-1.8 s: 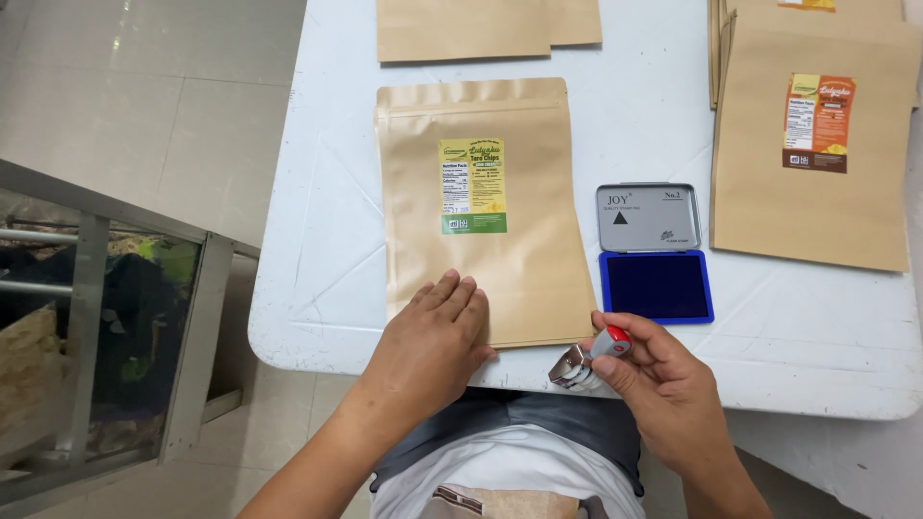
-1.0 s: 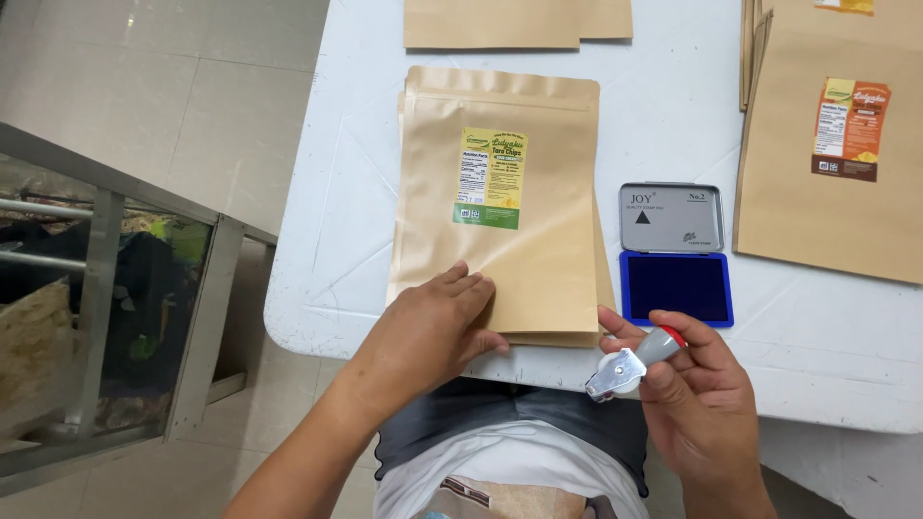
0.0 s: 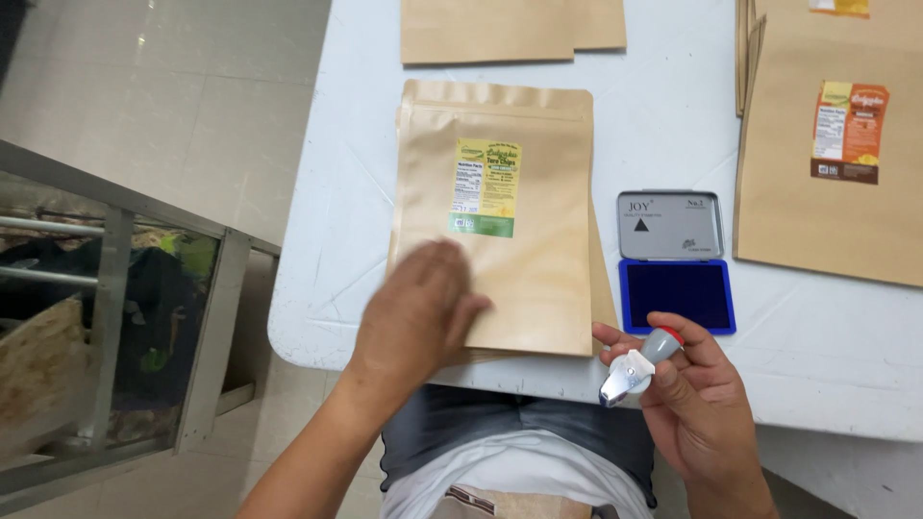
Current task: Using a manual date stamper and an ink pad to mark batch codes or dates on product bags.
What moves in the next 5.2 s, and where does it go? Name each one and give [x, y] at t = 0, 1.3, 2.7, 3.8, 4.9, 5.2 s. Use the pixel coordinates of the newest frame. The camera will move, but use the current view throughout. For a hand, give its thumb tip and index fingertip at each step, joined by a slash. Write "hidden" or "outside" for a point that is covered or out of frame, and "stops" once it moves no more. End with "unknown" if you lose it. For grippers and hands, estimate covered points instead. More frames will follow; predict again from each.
date stamper with red-tipped handle: [639, 366] [594, 356] [730, 371] [656, 244] [476, 201] [474, 200]
kraft pouch with yellow-green label: [493, 216] [500, 227] [579, 13] stops
left hand: [491, 310]/[461, 263] [387, 263]/[386, 253] [514, 24]/[492, 2] [510, 364]/[475, 292] stops
right hand: [659, 369]/[653, 319] [609, 359]/[610, 317] [747, 386]/[758, 340] [658, 256]/[681, 218] [488, 208]/[475, 178] [487, 207]/[475, 175]

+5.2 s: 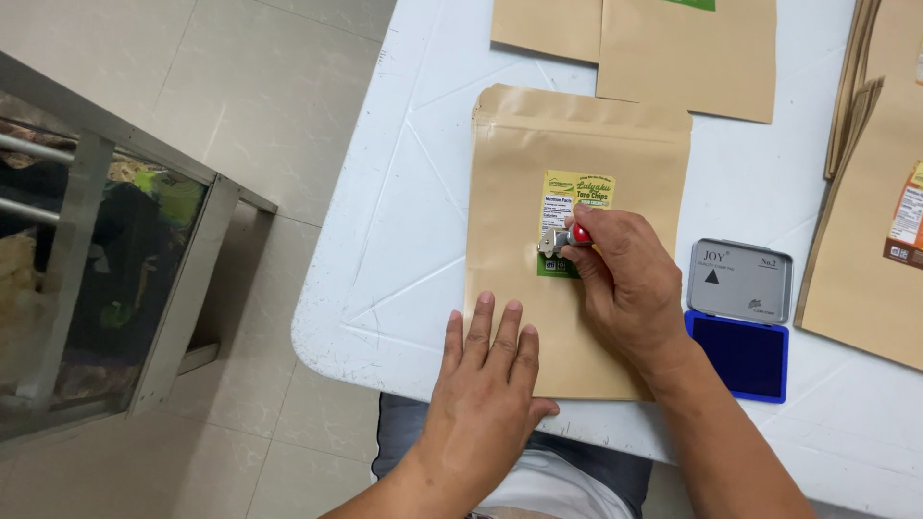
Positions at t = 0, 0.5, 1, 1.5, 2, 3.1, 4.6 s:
date stamper with red-tipped handle: [565, 238] [562, 246] [741, 370] [695, 458] [674, 448] [653, 441] [654, 402]
kraft pouch with yellow-green label: [577, 247] [577, 247] [577, 247] [577, 247] [580, 260] [582, 258] [560, 259]
left hand: [555, 411]/[532, 330] [558, 405]/[540, 337] [551, 407]/[536, 338] [551, 411]/[536, 343] [502, 367]/[457, 301] [494, 336]/[466, 302] [501, 155]/[506, 111]
right hand: [574, 246]/[578, 213] [572, 250]/[578, 219] [759, 377]/[780, 325] [707, 470]/[718, 417] [687, 463]/[699, 408] [666, 452]/[675, 400] [664, 416]/[674, 360]

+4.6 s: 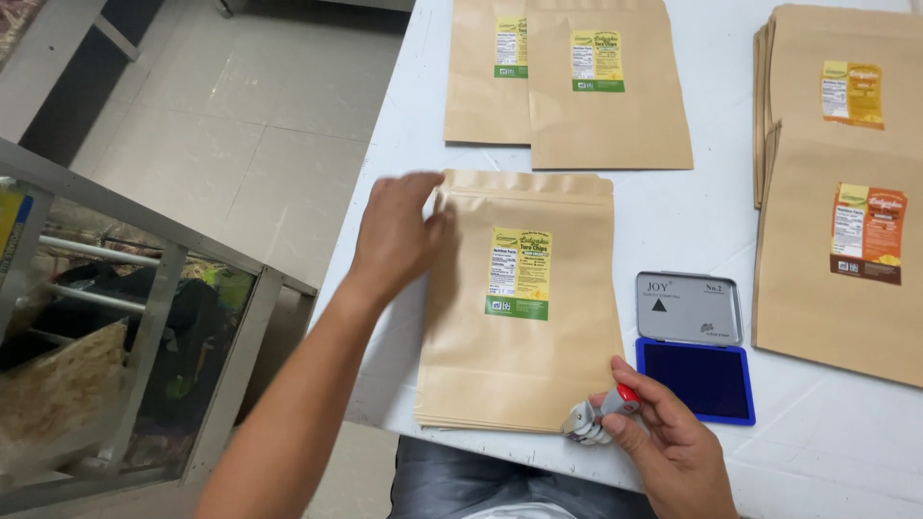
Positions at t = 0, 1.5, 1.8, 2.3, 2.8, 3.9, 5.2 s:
date stamper with red-tipped handle: [600, 412] [652, 446] [662, 453] [616, 426] [655, 435] [711, 429] [799, 417]
kraft pouch with yellow-green label: [519, 297] [510, 296] [514, 299] [521, 304] [563, 318] [623, 305] [527, 116]
left hand: [442, 215]/[444, 184] [450, 198]/[465, 179] [464, 204]/[460, 200] [449, 187]/[434, 144] [457, 191]/[462, 212] [533, 322]/[547, 310] [445, 113]/[444, 103]
right hand: [608, 423]/[615, 372] [660, 457]/[668, 407] [672, 467]/[680, 417] [631, 439]/[642, 391] [673, 443]/[682, 397] [736, 431]/[734, 389] [810, 427]/[840, 398]

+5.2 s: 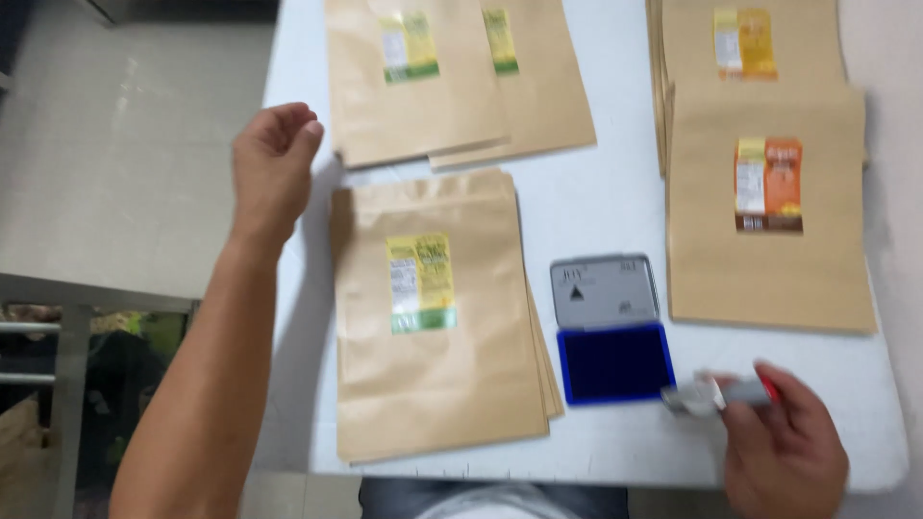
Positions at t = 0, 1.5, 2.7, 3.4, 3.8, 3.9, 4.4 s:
date stamper with red-tipped handle: [718, 394] [392, 302] [384, 307] [540, 453] [546, 485] [545, 486] [535, 492]
left hand: [316, 129]/[314, 116] [355, 409]/[340, 371] [357, 404]/[343, 370] [408, 462]/[368, 388] [381, 458]/[330, 386] [370, 454]/[321, 386] [329, 444]/[317, 393]
right hand: [728, 402]/[754, 369] [409, 304]/[389, 278] [398, 308]/[383, 283] [552, 461]/[546, 403] [556, 488]/[566, 401] [554, 488]/[568, 403] [544, 494]/[557, 407]

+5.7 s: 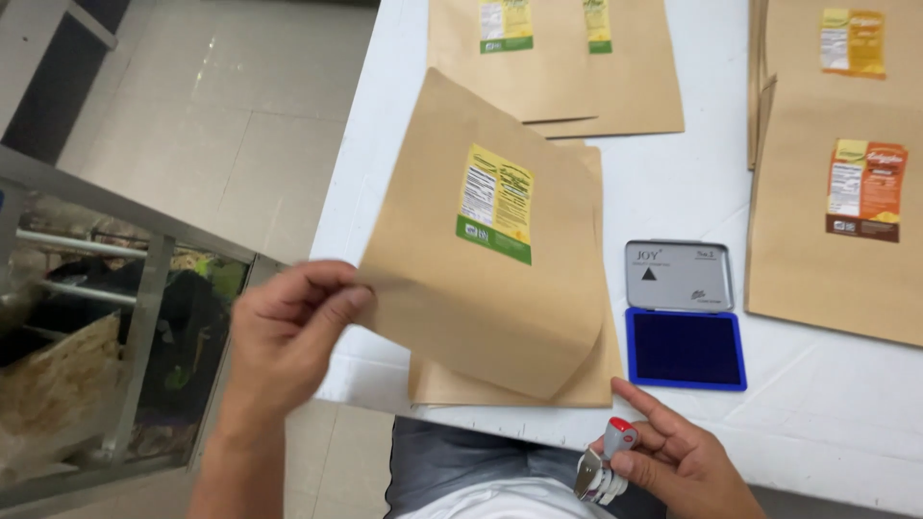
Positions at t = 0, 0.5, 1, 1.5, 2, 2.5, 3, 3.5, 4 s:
date stamper with red-tipped handle: [606, 461] [674, 449] [732, 438] [725, 336] [721, 334] [528, 250] [503, 242] [498, 243] [492, 245]
kraft pouch with yellow-green label: [486, 238] outside [619, 25] [641, 53] stops
left hand: [361, 294]/[360, 281] outside [554, 67]/[552, 68] [478, 148]/[484, 133] [426, 333]/[421, 302] [419, 333]/[417, 309] [418, 331]/[415, 309] stops

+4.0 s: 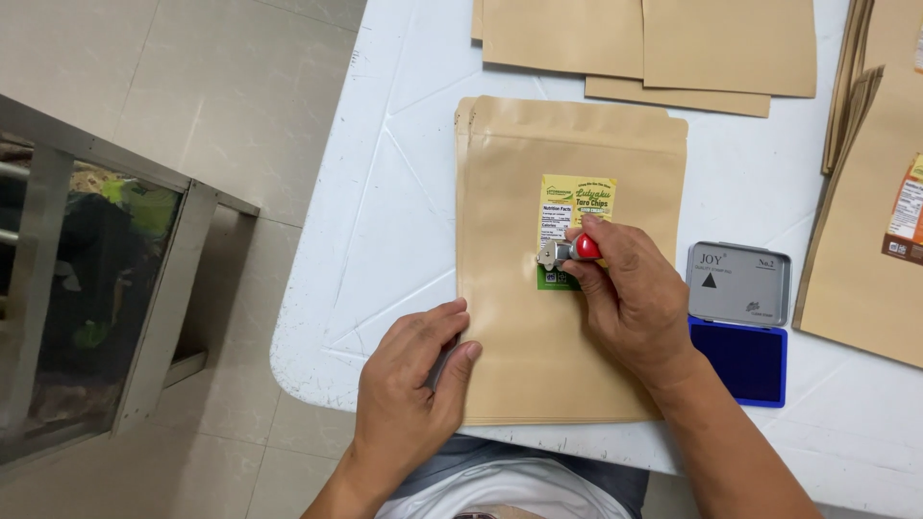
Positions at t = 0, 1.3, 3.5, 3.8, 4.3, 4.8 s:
date stamper with red-tipped handle: [568, 251] [642, 466] hidden [733, 427] [783, 369] [790, 343]
kraft pouch with yellow-green label: [571, 261] [582, 274] outside outside stops
left hand: [472, 345]/[467, 320] [461, 409]/[457, 357] outside outside [483, 346]/[491, 319] [534, 425]/[513, 347]
right hand: [574, 260]/[590, 222] [650, 480]/[650, 413] unknown

